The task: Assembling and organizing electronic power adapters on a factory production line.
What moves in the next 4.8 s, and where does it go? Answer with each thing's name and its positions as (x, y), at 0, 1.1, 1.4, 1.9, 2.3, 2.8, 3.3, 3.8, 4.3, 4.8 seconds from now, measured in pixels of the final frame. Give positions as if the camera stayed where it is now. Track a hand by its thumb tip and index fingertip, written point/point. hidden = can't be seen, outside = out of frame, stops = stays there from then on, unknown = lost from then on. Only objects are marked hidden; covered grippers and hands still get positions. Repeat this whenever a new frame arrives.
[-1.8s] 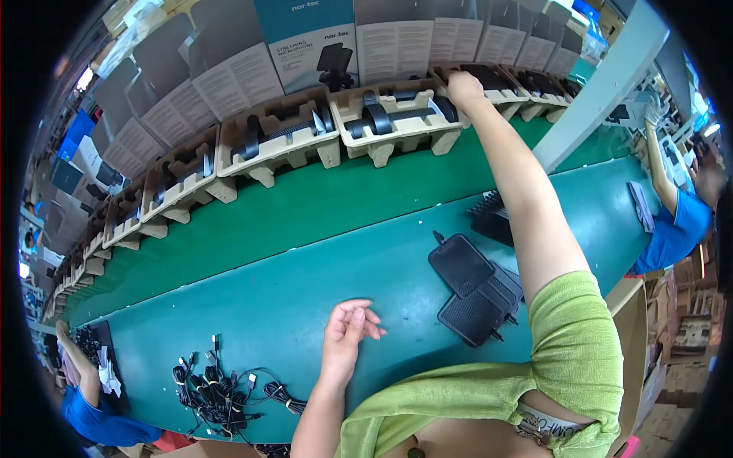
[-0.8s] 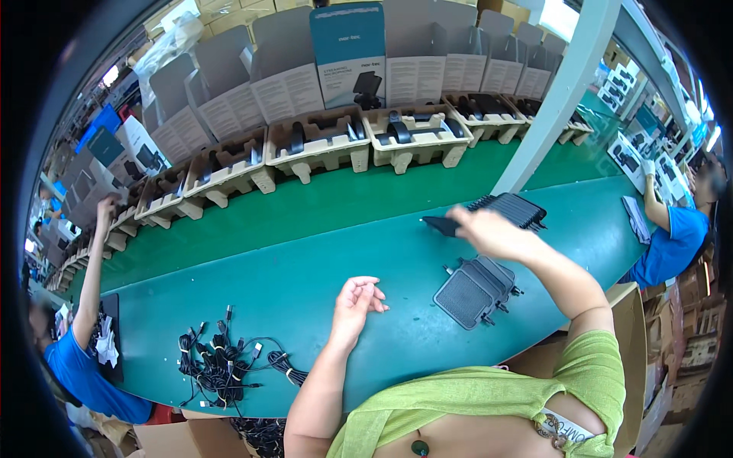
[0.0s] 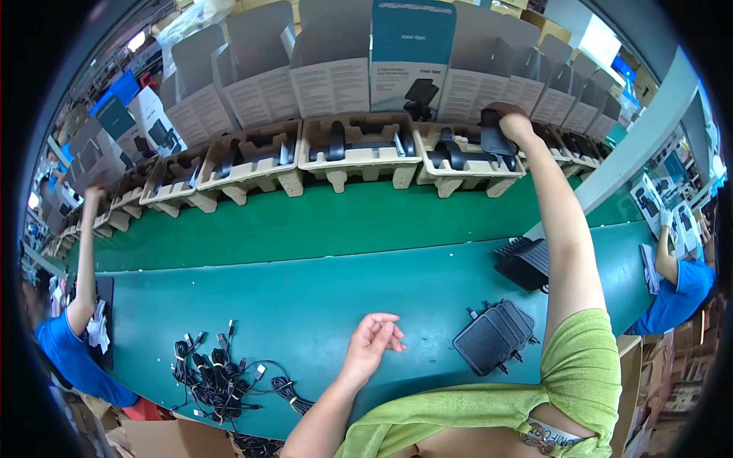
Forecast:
coiled black USB cable: (290, 395) (290, 395) (307, 395) (339, 268) (361, 307) (454, 157) (461, 148) hidden hidden hidden
left hand: (390, 325)/(396, 319) (411, 313)/(413, 308) (432, 317)/(441, 300) (357, 303)/(349, 275) (363, 306)/(366, 298) (385, 318)/(387, 309) (379, 321)/(381, 312) (375, 321)/(376, 312) (366, 330)/(368, 320) (357, 327)/(360, 314)
right hand: (501, 115)/(486, 104) (321, 267)/(296, 269) (308, 387)/(288, 393) (341, 256)/(325, 258) (372, 316)/(353, 301) (464, 156)/(459, 144) (466, 134)/(455, 121) (466, 137)/(465, 133) (434, 149)/(431, 143) (450, 150)/(447, 143)

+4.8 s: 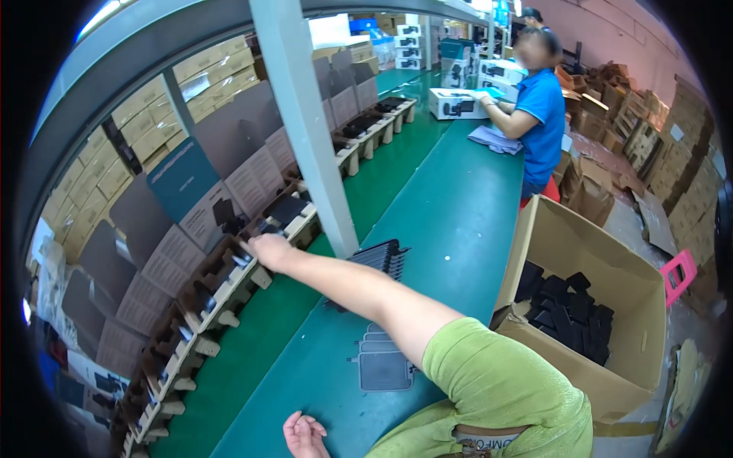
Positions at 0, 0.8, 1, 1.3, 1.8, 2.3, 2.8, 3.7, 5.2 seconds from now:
black square pop filter: (383, 371) (383, 371) (383, 371) (400, 398) (387, 400) (336, 412) (307, 414) (249, 354) (269, 230)
left hand: (302, 423)/(300, 412) (305, 420)/(302, 411) (337, 412)/(331, 405) (372, 406)/(351, 395) (400, 405)/(356, 388) (357, 406)/(363, 393) (332, 417)/(335, 403) (330, 429)/(341, 419) (336, 433)/(340, 422)
right hand: (255, 250)/(250, 246) (275, 279)/(249, 257) (356, 360)/(319, 340) (420, 397)/(370, 366) (405, 397)/(374, 375) (321, 383)/(323, 381) (317, 393)/(314, 391) (267, 364)/(249, 316) (292, 217)/(298, 220)

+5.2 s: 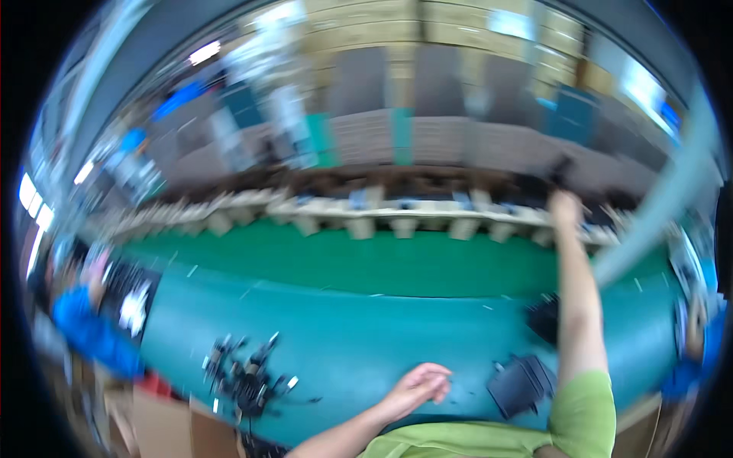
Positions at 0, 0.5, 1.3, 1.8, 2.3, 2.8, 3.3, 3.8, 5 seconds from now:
coiled black USB cable: hidden hidden hidden hidden hidden (300, 379) (299, 387) (302, 389) (386, 336)
coiled black USB cable: (221, 353) (221, 353) (221, 353) (221, 353) (257, 345) (263, 366) (248, 361) stops
bunch of black USB cables: (251, 387) (251, 387) (251, 387) (247, 379) (303, 374) (317, 394) (307, 398) (293, 386) (293, 386)
left hand: (439, 379)/(448, 373) (450, 366)/(458, 362) (454, 358)/(459, 356) (452, 359)/(458, 357) (447, 354)/(453, 349) (440, 356)/(445, 348) (429, 356)/(436, 347) (422, 355)/(431, 342) (383, 345)/(387, 338)
right hand: (555, 197)/(555, 203) (569, 198)/(569, 201) (383, 258)/(367, 240) (263, 406)/(236, 395) (290, 382)/(281, 358) (301, 390)/(294, 373) (304, 396)/(292, 380) (303, 400)/(290, 383) (385, 350)/(369, 317)

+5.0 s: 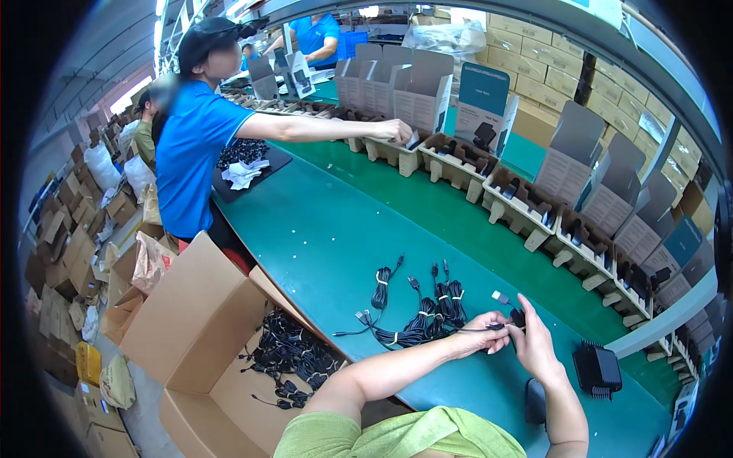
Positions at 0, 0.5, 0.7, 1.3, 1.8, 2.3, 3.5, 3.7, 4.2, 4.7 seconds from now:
black square pop filter: (535, 401) (535, 401) (535, 401) (535, 401) (535, 401) (535, 401) (518, 365) (507, 338) (602, 240) (595, 242)
coiled black USB cable: (518, 319) (500, 322) (524, 319) (636, 259) hidden hidden hidden hidden hidden hidden
left hand: (507, 327)/(508, 324) (500, 325)/(502, 319) (504, 323)/(507, 314) (494, 334)/(498, 326) (493, 334)/(496, 327) (488, 332)/(491, 325) (491, 366)/(506, 335) (489, 336)/(493, 319) (482, 339)/(489, 329) (475, 336)/(482, 329)
right hand: (514, 329)/(524, 296) (508, 333)/(510, 321) (524, 325)/(531, 315) (640, 263)/(643, 261) (625, 260)/(629, 259) (619, 265)/(625, 271) (501, 389)/(519, 352) (500, 364)/(525, 328) (619, 241)/(622, 233) (606, 230)/(606, 222)

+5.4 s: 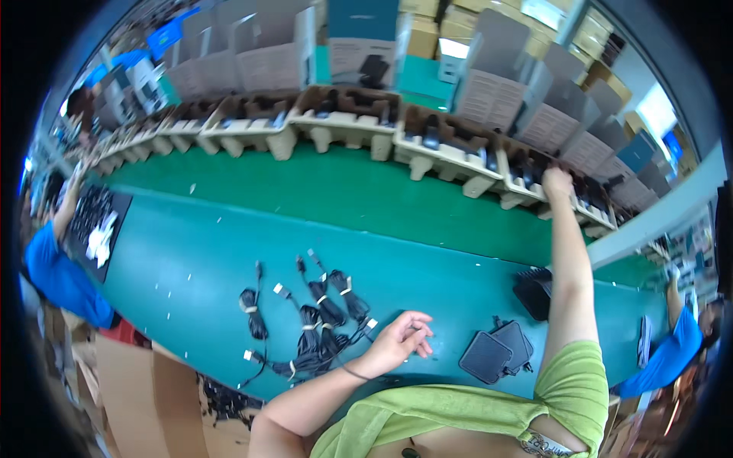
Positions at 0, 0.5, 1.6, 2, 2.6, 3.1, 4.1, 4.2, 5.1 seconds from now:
coiled black USB cable: (349, 294) (349, 294) (405, 247) (392, 294) (536, 154) (518, 145) hidden hidden hidden
left hand: (423, 330)/(427, 317) (428, 324)/(434, 311) (409, 280)/(414, 264) (399, 292)/(404, 280) (405, 306)/(407, 294) (399, 305)/(401, 294) (390, 304)/(393, 292) stops
right hand: (549, 168)/(554, 169) (417, 223)/(419, 214) (407, 231)/(397, 228) (399, 302)/(388, 289) (534, 154)/(542, 152) (514, 148)/(519, 153) (522, 152)/(528, 149) (521, 150)/(526, 150) (517, 162)/(515, 151)

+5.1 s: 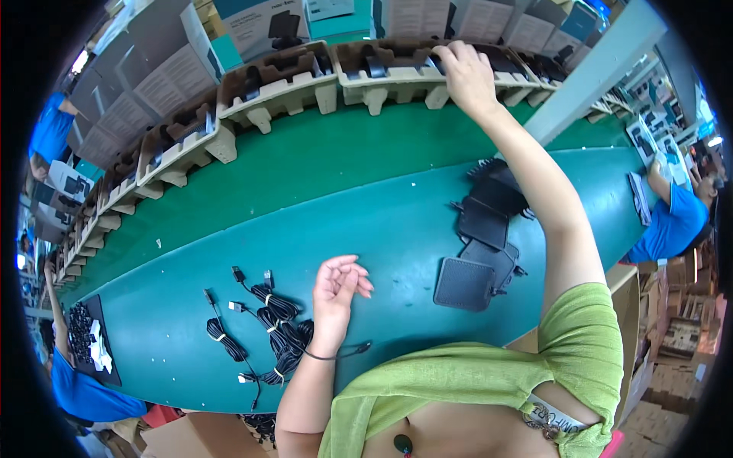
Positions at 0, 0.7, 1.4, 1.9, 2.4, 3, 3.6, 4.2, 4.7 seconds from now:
black square pop filter: (464, 284) (451, 291) (429, 58) (416, 51) (415, 58) (415, 58) (415, 58) (415, 58) hidden
coiled black USB cable: (274, 301) (274, 301) (274, 301) (274, 301) (274, 301) (258, 281) (318, 212) (331, 239) (403, 45)
left hand: (356, 270)/(356, 259) (362, 269)/(361, 256) (363, 267)/(362, 255) (358, 270)/(359, 260) (361, 264)/(363, 254) (368, 255)/(373, 249) (312, 245)/(321, 237) (337, 251)/(329, 235) (342, 266)/(336, 250)
right hand: (448, 62)/(440, 51) (455, 317)/(437, 278) (445, 44)/(453, 36) (430, 47)/(443, 49) (269, 183)/(279, 167) (269, 268)/(260, 256) (317, 200)/(312, 193) (347, 236)/(331, 225) (413, 39)/(415, 30)

